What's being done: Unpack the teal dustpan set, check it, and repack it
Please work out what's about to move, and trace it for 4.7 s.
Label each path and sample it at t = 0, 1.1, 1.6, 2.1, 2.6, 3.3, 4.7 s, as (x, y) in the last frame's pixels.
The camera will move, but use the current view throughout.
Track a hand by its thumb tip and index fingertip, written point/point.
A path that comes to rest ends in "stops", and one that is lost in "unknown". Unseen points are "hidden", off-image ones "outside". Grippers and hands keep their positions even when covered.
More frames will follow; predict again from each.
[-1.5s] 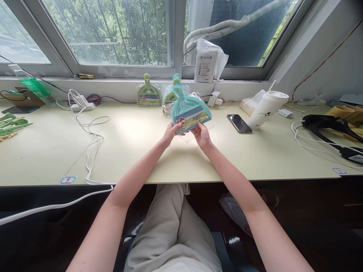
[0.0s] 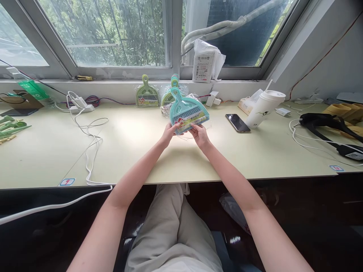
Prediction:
teal dustpan set in clear wrapper: (188, 113) (188, 114) (186, 112) (173, 116) (179, 120) (182, 120) (183, 117)
left hand: (181, 123)/(182, 121) (181, 124)/(182, 121) (178, 123)/(178, 119) (168, 124)/(169, 120) (170, 125)/(171, 123) (176, 129)/(174, 129) (176, 125)/(172, 121)
right hand: (191, 123)/(192, 121) (191, 123)/(192, 121) (194, 120)/(192, 120) (203, 123)/(200, 114) (195, 121)/(193, 122) (197, 122)/(195, 121) (196, 123)/(198, 122)

